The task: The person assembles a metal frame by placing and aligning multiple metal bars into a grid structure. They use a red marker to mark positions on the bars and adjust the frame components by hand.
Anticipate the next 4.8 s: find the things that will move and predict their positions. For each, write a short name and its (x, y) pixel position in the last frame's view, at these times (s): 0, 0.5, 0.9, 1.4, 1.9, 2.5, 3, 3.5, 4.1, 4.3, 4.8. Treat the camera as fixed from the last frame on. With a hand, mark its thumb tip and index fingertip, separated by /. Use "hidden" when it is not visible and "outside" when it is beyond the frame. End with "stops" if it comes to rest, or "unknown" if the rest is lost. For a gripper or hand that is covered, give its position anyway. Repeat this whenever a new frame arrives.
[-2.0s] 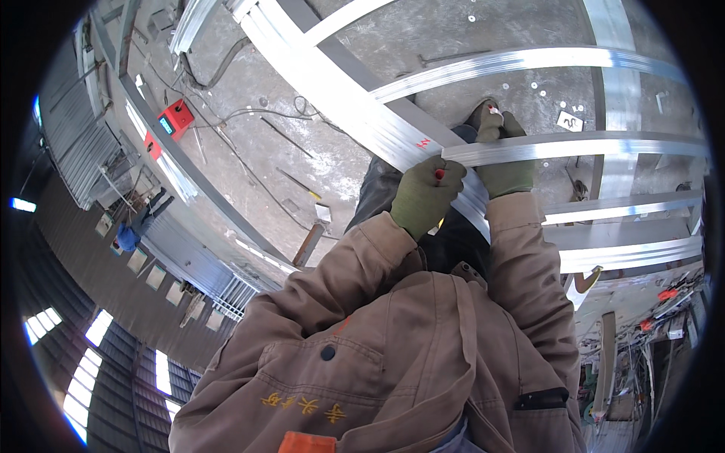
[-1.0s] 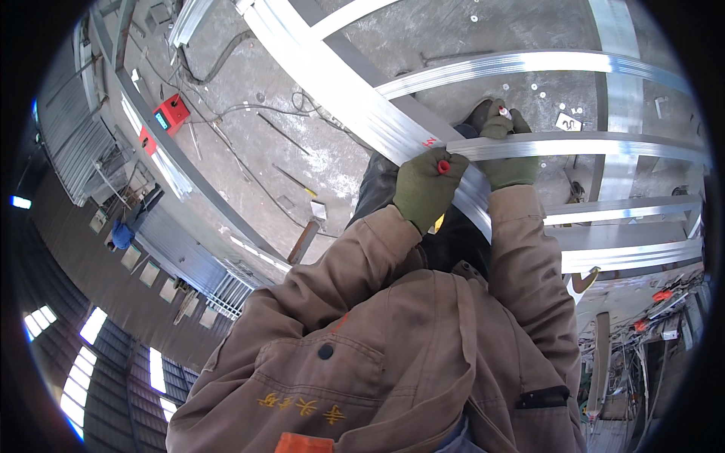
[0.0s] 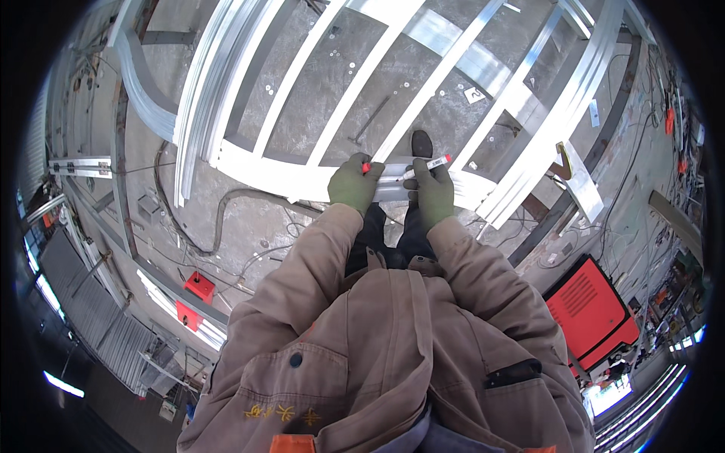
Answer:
red and white marker pen: (431, 164) (409, 145) (412, 146) (414, 135) (408, 133) (413, 127) (471, 182) (500, 218) (503, 225) (501, 226) (509, 224)
red marker cap: (366, 168) (374, 171) (374, 170) (371, 166) (370, 172) (370, 176) (370, 172) (366, 168) (438, 172) (437, 170) (410, 195)
grid of aluminium bars: (442, 34) (439, 26) (453, 15) (456, 8) (452, 7) (452, 5) (443, 15) (441, 15) (441, 19) stops
left hand: (380, 165)/(366, 160) (384, 170)/(367, 164) (387, 170)/(364, 168) (389, 174)/(364, 166) (386, 178)/(369, 161) (385, 174)/(369, 165) (382, 171)/(366, 166) (380, 169)/(366, 161) (449, 174)/(434, 166) (447, 170)/(435, 166) (420, 191)/(411, 178)
right hand: (416, 160)/(413, 165) (402, 138)/(398, 141) (400, 139)/(396, 145) (410, 127)/(402, 125) (405, 128)/(395, 125) (408, 121)/(397, 120) (465, 176)/(462, 166) (500, 203)/(497, 203) (502, 213)/(498, 213) (502, 213)/(497, 214) (507, 211)/(504, 210)

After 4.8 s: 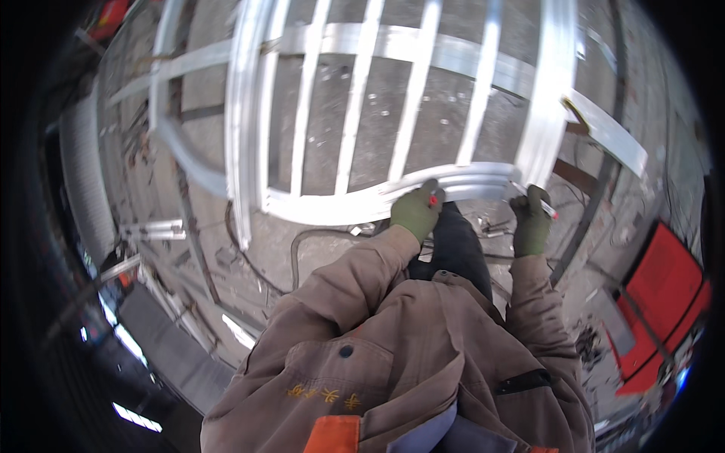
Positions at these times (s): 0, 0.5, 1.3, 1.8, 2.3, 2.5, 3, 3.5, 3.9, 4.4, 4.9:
red and white marker pen: (538, 202) (465, 207) (415, 237) (413, 242) (408, 241) (411, 243) (396, 235) (395, 238) (401, 238) (422, 243) (457, 215)
red marker cap: (433, 200) (345, 206) (350, 194) (334, 187) (355, 182) (352, 183) (303, 193) (313, 188) (314, 186) (310, 184) (348, 201)
grid of aluminium bars: (399, 32) (396, 28) (389, 27) (390, 49) (394, 45) (391, 31) (371, 29) (394, 26) (394, 17) (402, 27) (378, 41)
left hand: (439, 193)/(431, 184) (350, 201)/(341, 189) (354, 194)/(354, 195) (345, 187)/(353, 192) (356, 182)/(356, 192) (355, 184)/(355, 188) (307, 189)/(315, 193) (314, 192)/(317, 193) (315, 190)/(315, 196) (315, 189)/(317, 193) (356, 197)/(357, 192)
right hand: (531, 189)/(529, 189) (451, 197)/(453, 196) (404, 224)/(409, 223) (404, 231)/(411, 229) (399, 229)/(407, 226) (401, 229)/(407, 228) (384, 227)/(390, 225) (381, 221)/(386, 220) (389, 225)/(396, 223) (413, 228)/(415, 226) (448, 203)/(447, 207)

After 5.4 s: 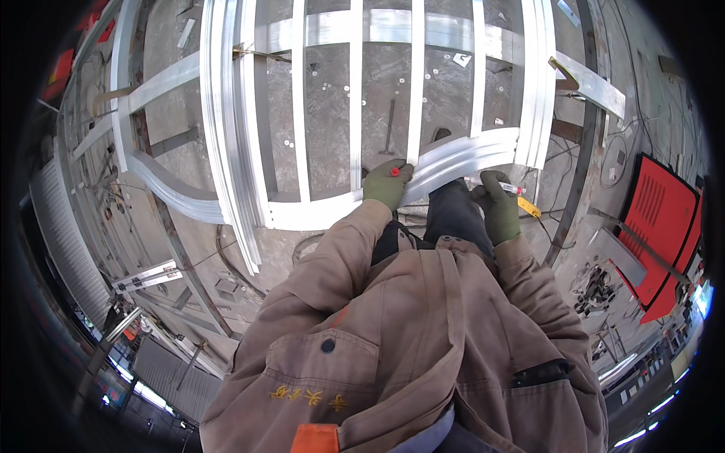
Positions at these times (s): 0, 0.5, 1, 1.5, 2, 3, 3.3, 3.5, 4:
red and white marker pen: (502, 186) (497, 191) (495, 192) (499, 170) (444, 108) (410, 141) stops
red marker cap: (394, 171) (396, 172) (400, 171) (403, 172) (405, 178) (413, 183) stops
grid of aluminium bars: (387, 23) (389, 0) (387, 5) (389, 9) (386, 21) (374, 37) stops
right hand: (487, 175)/(485, 177) (485, 181)/(482, 183) (486, 183)/(483, 183) (480, 162)/(478, 156) (432, 110)/(437, 112) (404, 140)/(407, 145) (404, 142)/(408, 147) (402, 141)/(406, 148) (416, 148)/(413, 150)

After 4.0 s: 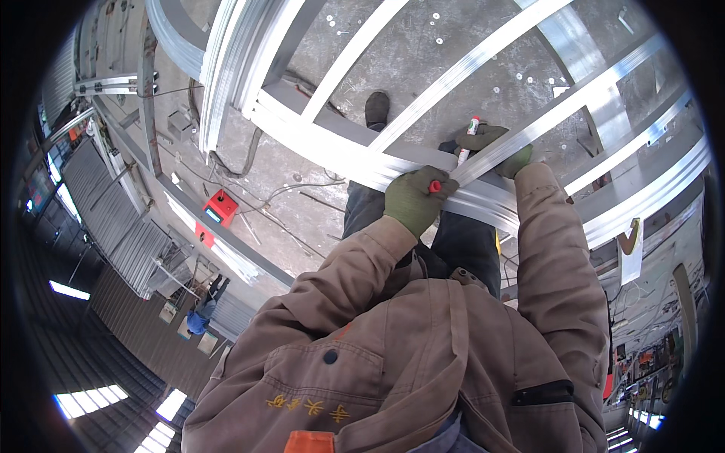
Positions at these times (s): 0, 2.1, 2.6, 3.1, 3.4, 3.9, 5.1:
red and white marker pen: (468, 139) (368, 341) (417, 333) (579, 273) (587, 204) (578, 188) (533, 171)
red marker cap: (435, 186) (359, 284) (401, 278) (482, 233) (500, 197) (501, 199) (507, 211)
grid of aluminium bars: (564, 43) (615, 80) (615, 80) (615, 80) (615, 80) (608, 92) (589, 79)
left hand: (454, 185)/(441, 182) (365, 309)/(376, 278) (395, 294)/(404, 267) (501, 246)/(482, 232) (522, 199)/(510, 209) (521, 200)/(508, 207) (527, 206)/(509, 215)
right hand: (466, 149)/(460, 144) (344, 338)/(351, 323) (404, 330)/(402, 315) (582, 268)/(573, 257) (588, 197)/(579, 190) (582, 179)/(571, 175) (540, 166)/(532, 164)

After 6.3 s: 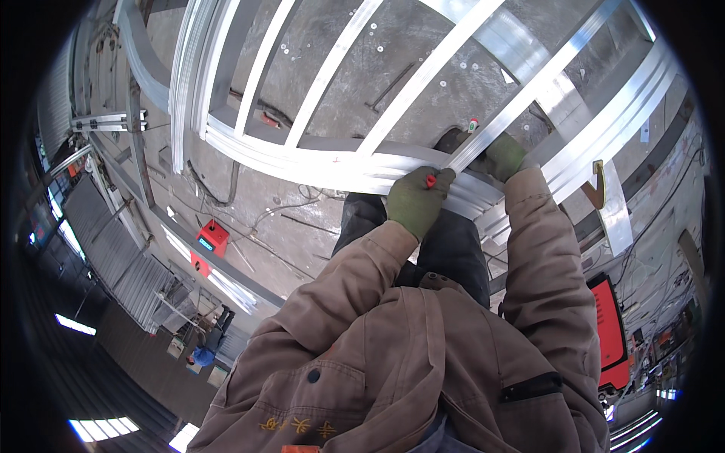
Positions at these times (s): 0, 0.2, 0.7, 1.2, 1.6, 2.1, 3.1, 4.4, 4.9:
red and white marker pen: (471, 127) (472, 157) (455, 319) (352, 377) (394, 330) (556, 195) hidden (545, 197) (545, 197)
red marker cap: (431, 180) (430, 176) (412, 231) (368, 274) (378, 267) hidden hidden (524, 219) (524, 219)
grid of aluminium bars: (421, 20) (430, 18) outside outside outside outside outside outside outside
left hand: (448, 172)/(437, 190) (450, 171)/(439, 189) (424, 257)/(419, 245) (367, 314)/(373, 289) (380, 282)/(392, 243) (362, 210)/(349, 176) (391, 146)/(373, 134) (385, 160)/(367, 153) (385, 156)/(369, 151)
right hand: (467, 127)/(461, 133) (485, 136)/(480, 139) (463, 292)/(469, 268) (346, 347)/(351, 331) (370, 303)/(378, 283) (532, 188)/(544, 197) outside unknown

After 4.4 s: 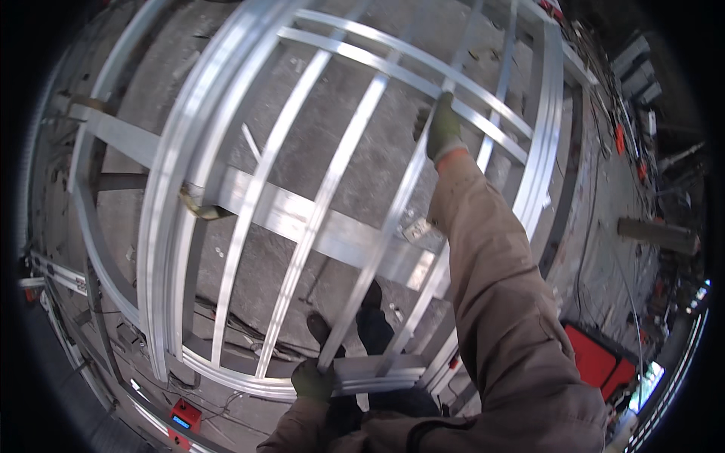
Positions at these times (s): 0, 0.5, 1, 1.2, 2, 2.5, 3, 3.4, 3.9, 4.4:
grid of aluminium bars: (379, 153) (387, 161) (385, 147) (385, 149) (490, 169) (464, 148) (479, 148) (490, 155) (489, 150) (474, 156)
left hand: (332, 366)/(317, 364) (332, 364)/(318, 362) (330, 367)/(317, 365) (329, 365)/(315, 364) (540, 146)/(532, 132) (538, 149)/(508, 142) (548, 144)/(519, 135) (536, 135)/(534, 132) (556, 117)/(547, 105) (423, 189)/(406, 199)
right hand: (452, 91)/(419, 110) (522, 125)/(529, 107) (507, 128)/(508, 119) (508, 129)/(510, 116) (543, 123)/(549, 134) (544, 127)/(550, 141) (551, 128)/(554, 136) (556, 126)/(545, 122) (541, 119)/(530, 120) (545, 119)/(535, 118)

